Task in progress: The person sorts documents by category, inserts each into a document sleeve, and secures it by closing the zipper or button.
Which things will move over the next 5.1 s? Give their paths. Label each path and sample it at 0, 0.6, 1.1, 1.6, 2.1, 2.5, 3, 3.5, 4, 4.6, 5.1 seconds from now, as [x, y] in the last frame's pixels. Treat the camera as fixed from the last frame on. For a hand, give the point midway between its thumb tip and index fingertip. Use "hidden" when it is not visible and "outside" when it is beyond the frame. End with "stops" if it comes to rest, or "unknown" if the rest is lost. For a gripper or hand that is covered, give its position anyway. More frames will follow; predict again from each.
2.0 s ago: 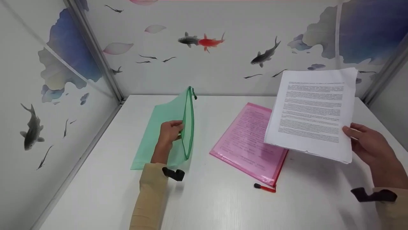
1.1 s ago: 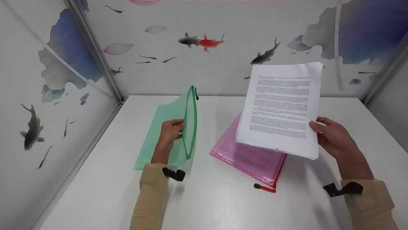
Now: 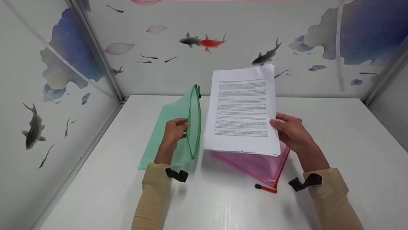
stack of white printed papers: [242, 110] [230, 116] [227, 120] [226, 119] [225, 118] [226, 119] [224, 119] [221, 119] [214, 123] [208, 124] [201, 126]
left hand: [192, 122] [192, 122] [193, 122] [196, 124] [198, 125] [199, 125] stops
right hand: [270, 117] [260, 122] [255, 123] [255, 121] [254, 119] [254, 118] [252, 117] [249, 118] [241, 121] [234, 123] [225, 123]

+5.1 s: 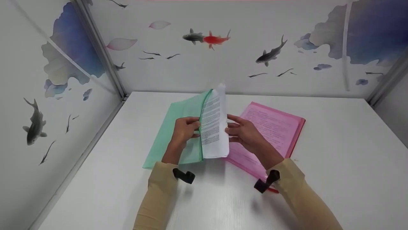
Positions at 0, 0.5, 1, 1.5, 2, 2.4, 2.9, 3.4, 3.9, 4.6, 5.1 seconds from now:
green translucent zipper sleeve: [177, 128] [178, 129] [181, 130] [184, 131] [184, 131] [186, 131] [188, 131] [191, 133] [191, 135] [195, 135] [194, 136]
stack of white printed papers: [203, 125] [197, 127] [192, 128] [189, 129] [189, 130] [190, 130] [192, 131] [194, 132] [194, 134] stops
left hand: [203, 122] [205, 122] [207, 121] [208, 122] [206, 122] [207, 122] [206, 122] [207, 124] [215, 131] [224, 143] [227, 136]
right hand: [228, 122] [220, 123] [214, 124] [210, 126] [213, 124] [216, 115] [217, 99] [220, 86] [224, 89] [225, 92] [224, 93]

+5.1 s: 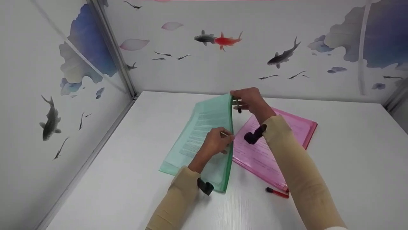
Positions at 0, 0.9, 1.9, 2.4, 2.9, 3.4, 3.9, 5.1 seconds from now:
left hand: [236, 138] [242, 115] [235, 120] [236, 129] [234, 139] [233, 147] [230, 160] [226, 194]
right hand: [235, 95] [235, 96] [235, 95] [236, 94] [236, 94] [236, 93] [238, 93] [240, 85]

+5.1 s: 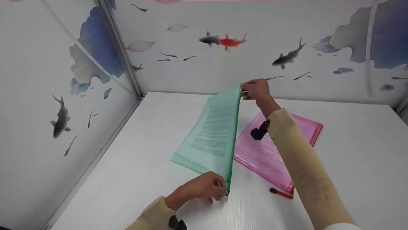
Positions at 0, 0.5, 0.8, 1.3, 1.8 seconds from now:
left hand: [229, 194] [226, 204] [224, 204] [218, 169] [219, 161]
right hand: [244, 86] [245, 83] [245, 84] [239, 89] [237, 115]

